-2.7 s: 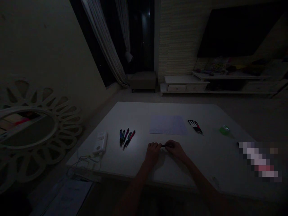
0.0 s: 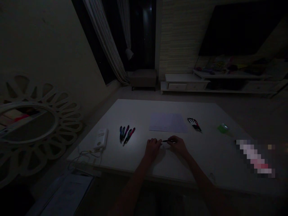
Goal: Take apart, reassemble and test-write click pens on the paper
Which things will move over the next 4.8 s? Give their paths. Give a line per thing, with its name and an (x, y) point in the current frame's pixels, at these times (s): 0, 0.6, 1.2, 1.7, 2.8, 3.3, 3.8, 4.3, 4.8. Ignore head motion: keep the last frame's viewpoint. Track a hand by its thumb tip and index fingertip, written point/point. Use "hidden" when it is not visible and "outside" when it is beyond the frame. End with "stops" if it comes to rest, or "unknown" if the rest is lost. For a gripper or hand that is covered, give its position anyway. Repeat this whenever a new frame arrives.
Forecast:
black pen grip section: (168, 141) (174, 138) (171, 138) stops
left hand: (159, 144)/(161, 141) (158, 144)/(160, 141) (158, 144)/(160, 141) (158, 144)/(160, 142) (160, 145)/(162, 143) (156, 145)/(158, 141) (130, 154)/(133, 149) (156, 148)/(155, 141) (158, 143)/(158, 142)
right hand: (168, 142)/(169, 140) (176, 139)/(175, 138) (170, 140)/(170, 140) (174, 140)/(173, 139) (174, 144)/(174, 143) (206, 163)/(205, 156) unknown

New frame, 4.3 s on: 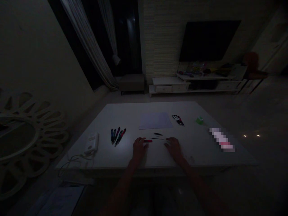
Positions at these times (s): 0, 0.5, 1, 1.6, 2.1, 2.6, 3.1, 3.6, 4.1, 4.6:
thin pen ink refill: (158, 139) (158, 139) (157, 139) (153, 141) (154, 141) (152, 137) stops
left hand: (145, 145)/(145, 139) (147, 140)/(148, 139) (147, 140)/(148, 139) (149, 142)/(151, 141) (151, 144)/(152, 143) (147, 141)/(148, 140) stops
right hand: (167, 143)/(167, 140) (162, 139)/(161, 140) (161, 139)/(161, 139) (156, 140)/(156, 138) (155, 142)/(155, 140) (158, 136)/(158, 136) stops

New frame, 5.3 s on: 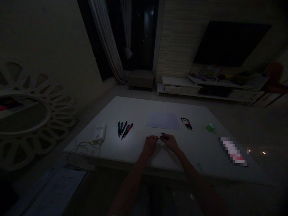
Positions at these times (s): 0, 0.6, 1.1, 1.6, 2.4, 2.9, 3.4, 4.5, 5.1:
black pen grip section: (164, 134) (165, 134) (168, 135) (168, 135) (163, 138) (162, 138) stops
right hand: (161, 138)/(160, 138) (164, 139)/(164, 135) (170, 136)/(169, 136) (169, 136)/(169, 136) (163, 139)/(163, 139) (162, 135)/(164, 142) (163, 136)/(165, 143) stops

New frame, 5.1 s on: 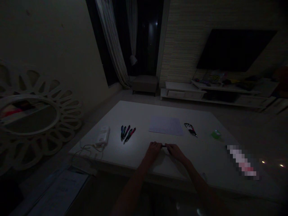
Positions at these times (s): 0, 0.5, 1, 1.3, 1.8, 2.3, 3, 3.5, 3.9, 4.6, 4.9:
red click pen: (163, 146) (163, 145) (168, 142) (188, 134) (186, 137) (184, 138) (183, 137) (182, 136) (178, 128) (171, 124) (171, 124)
black pen grip section: (165, 146) (165, 145) (169, 144) (172, 143) (177, 142) (176, 142) (175, 142) (174, 140) (173, 129) (166, 127) (166, 127)
left hand: (161, 149)/(162, 148) (159, 148)/(161, 145) (158, 146)/(160, 141) (157, 146)/(160, 141) (156, 146)/(159, 143) (157, 146)/(159, 143) (157, 146)/(159, 143) (157, 145)/(159, 139) (159, 138)/(159, 133) stops
right hand: (166, 144)/(167, 151) (165, 148)/(163, 142) (169, 143)/(169, 144) (192, 130)/(188, 140) (193, 133)/(186, 137) (192, 132)/(182, 132) (191, 131)/(180, 130) (190, 130)/(180, 129) (177, 123)/(172, 126) (166, 125)/(166, 127) (166, 125)/(166, 126)

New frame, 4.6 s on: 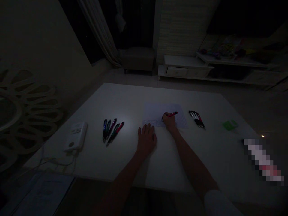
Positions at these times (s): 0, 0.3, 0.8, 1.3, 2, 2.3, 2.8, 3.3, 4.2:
red click pen: (171, 115) (171, 115) (173, 116) (191, 117) (201, 118) (197, 115) (198, 119) stops
black pen grip section: (164, 118) (164, 118) (165, 117) hidden hidden hidden (201, 124) stops
left hand: (155, 135)/(154, 127) (154, 135)/(154, 127) (154, 135)/(154, 127) (153, 135)/(154, 127) (153, 134)/(153, 126) (154, 134)/(153, 126) (154, 134)/(154, 126) (106, 146)/(107, 142) (110, 141)/(112, 140)
right hand: (165, 116)/(164, 118) (164, 116)/(164, 118) (165, 115)/(164, 116) (187, 120)/(191, 112) (198, 119)/(201, 119) (193, 119)/(197, 116) (196, 134)/(204, 128) (194, 172)/(200, 155) (194, 180)/(201, 156)

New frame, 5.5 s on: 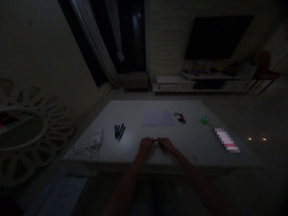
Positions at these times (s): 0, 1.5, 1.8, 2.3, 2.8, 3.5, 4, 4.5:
right hand: (158, 138)/(159, 145) (156, 138)/(157, 140) stops

